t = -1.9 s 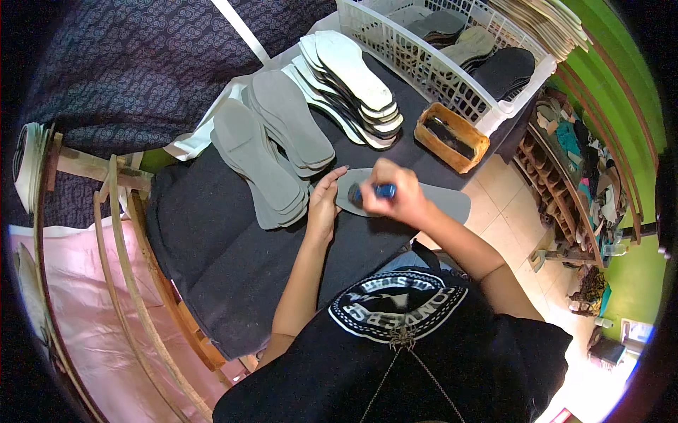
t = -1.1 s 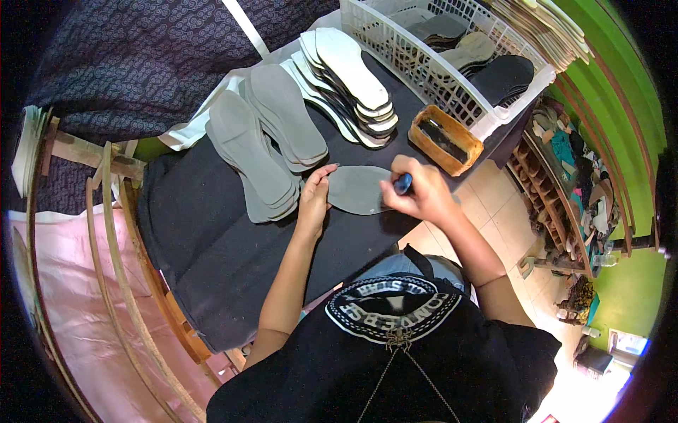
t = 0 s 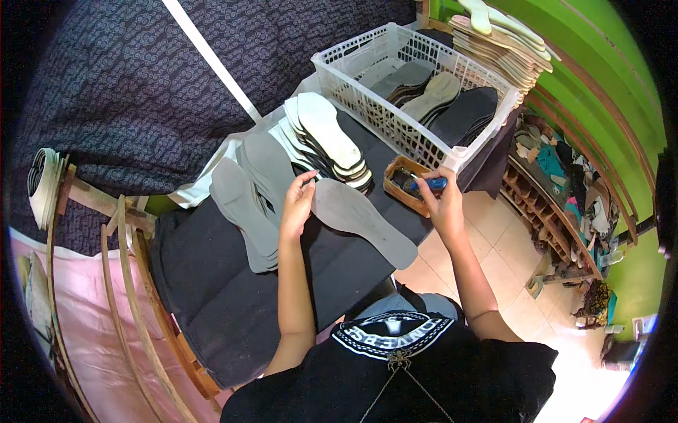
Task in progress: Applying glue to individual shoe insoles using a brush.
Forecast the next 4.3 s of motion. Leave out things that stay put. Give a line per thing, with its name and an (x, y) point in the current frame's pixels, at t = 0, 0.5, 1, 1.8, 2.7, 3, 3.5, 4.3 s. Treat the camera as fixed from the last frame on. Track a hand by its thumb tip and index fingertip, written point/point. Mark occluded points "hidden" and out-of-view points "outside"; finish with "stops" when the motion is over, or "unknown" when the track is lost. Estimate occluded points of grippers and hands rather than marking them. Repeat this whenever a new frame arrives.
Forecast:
blue-handled glue brush: (422, 183) (434, 186) (391, 227) (396, 250) (382, 249) (411, 268) (419, 272) (377, 236)
right hand: (420, 185)/(436, 173) (436, 188)/(455, 182) (392, 232)/(412, 216) (383, 250)/(396, 242) (379, 252)/(389, 242) (402, 268)/(414, 263) (411, 267)/(421, 265) (381, 244)/(392, 236)

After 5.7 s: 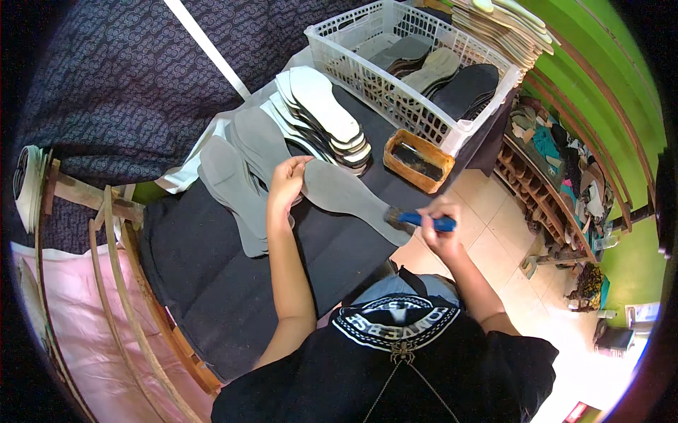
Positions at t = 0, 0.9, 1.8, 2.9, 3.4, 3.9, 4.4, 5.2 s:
blue-handled glue brush: (418, 220) (415, 201) (423, 241) (429, 242) (433, 226) (445, 165) (433, 169) (433, 169)
gray insole: (357, 199) hidden (354, 201) (356, 201) (354, 200) (354, 198) (366, 192) (398, 208)
right hand: (417, 216)/(433, 212) (398, 198)/(414, 191) (416, 236)/(430, 233) (428, 233)/(439, 234) (428, 217)/(442, 216) (451, 167)/(465, 164) (463, 192)/(471, 159) (370, 158)/(374, 154)

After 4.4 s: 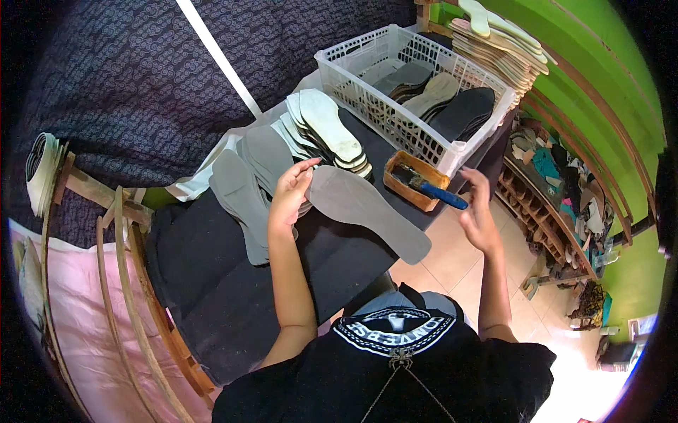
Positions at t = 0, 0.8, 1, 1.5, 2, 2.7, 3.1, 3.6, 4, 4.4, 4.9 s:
gray insole: (368, 209) (397, 225) (396, 203) (416, 50) (379, 54) (377, 80) (378, 70) stops
gray insole: (245, 199) (245, 199) (245, 199) (245, 199) (245, 199) (245, 199) (245, 199) (245, 199) (246, 197) (244, 190) (269, 175)
left hand: (312, 171)/(319, 162) (357, 175)/(362, 158) (346, 147)/(362, 140) (321, 90)/(342, 94) (318, 65)/(315, 71) (318, 67)/(328, 70) (316, 82)/(322, 84) (206, 172)/(222, 157) (193, 209)/(215, 193) (198, 210)/(220, 194) (212, 202)/(240, 177)
right hand: (457, 209)/(466, 178) (371, 176)/(375, 173) (391, 144)/(393, 144) (470, 42)/(464, 45) (417, 33)/(416, 37) (407, 50)/(410, 52) (386, 16)/(385, 15) (267, 152)/(280, 146) (254, 239)/(262, 197) (255, 221)/(269, 195) (307, 224)/(309, 194)

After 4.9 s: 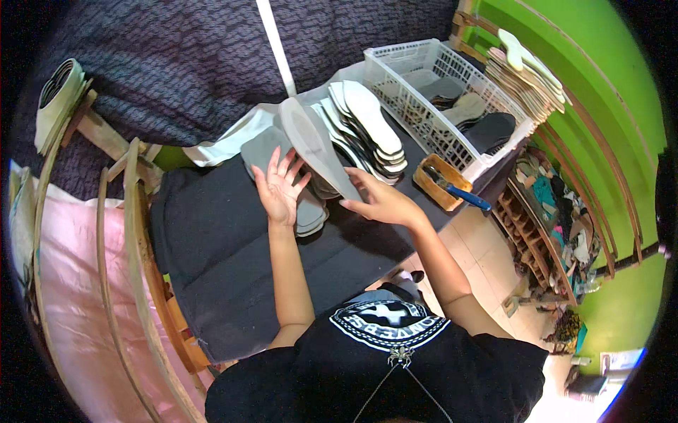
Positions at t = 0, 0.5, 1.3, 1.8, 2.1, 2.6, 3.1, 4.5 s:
blue-handled glue brush: (454, 190) (454, 190) (454, 191) (459, 182) (458, 182) (475, 187) (406, 212) (387, 217)
gray insole: (319, 151) (372, 204) (402, 217) (406, 221) (407, 220) (406, 221) (400, 217) (407, 218)
left hand: (254, 168)/(282, 149) (317, 184)/(340, 184) (358, 186)/(369, 187) (361, 191)/(373, 193) stops
right hand: (347, 205)/(349, 177) (413, 233)/(410, 203) (474, 200)/(477, 196) (470, 192)/(471, 185) (469, 192)/(470, 185) (499, 196)/(494, 191) (400, 210)/(413, 203) (382, 225)/(395, 217)

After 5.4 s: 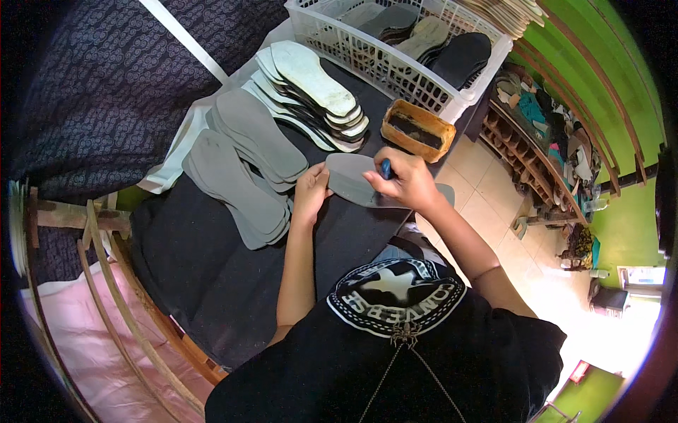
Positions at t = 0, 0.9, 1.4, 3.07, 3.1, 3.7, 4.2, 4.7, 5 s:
blue-handled glue brush: (383, 176) (393, 189) (385, 187) (415, 180) (417, 178) (413, 166) (421, 165) (425, 135) (444, 130)
gray insole: (376, 184) (379, 185) (381, 184) (389, 189) stops
right hand: (366, 179)/(382, 170) (378, 189)/(393, 179) (376, 189)/(389, 178) (406, 175)/(418, 168) (404, 173)/(416, 166) (409, 152)/(416, 153) (424, 150)/(430, 154) (436, 131)/(442, 129) (464, 133)/(464, 131)

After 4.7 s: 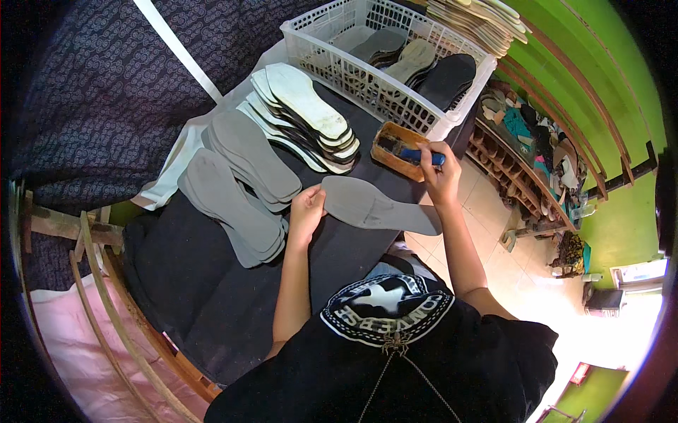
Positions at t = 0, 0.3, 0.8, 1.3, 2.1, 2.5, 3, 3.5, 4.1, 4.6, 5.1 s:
blue-handled glue brush: (413, 155) (431, 150) (446, 147) (384, 204) (408, 211) (403, 219) (390, 207) (382, 195) (390, 199) (429, 196) (428, 201)
gray insole: (380, 209) (381, 210) (380, 209) (367, 203) (373, 204) stops
left hand: (324, 190)/(329, 186) (324, 190)/(330, 186) (324, 187)/(329, 184) (319, 180)/(323, 176) (321, 181)/(324, 175) (318, 182)/(318, 175) stops
right hand: (423, 151)/(429, 149) (450, 152)/(450, 150) (462, 152)/(467, 149) (375, 202)/(389, 186) (392, 211)/(402, 194) (392, 219)/(408, 202) (382, 208)/(396, 189) (377, 195)/(391, 175) (384, 203)/(394, 182) (416, 194)/(429, 182) (414, 198)/(426, 183)

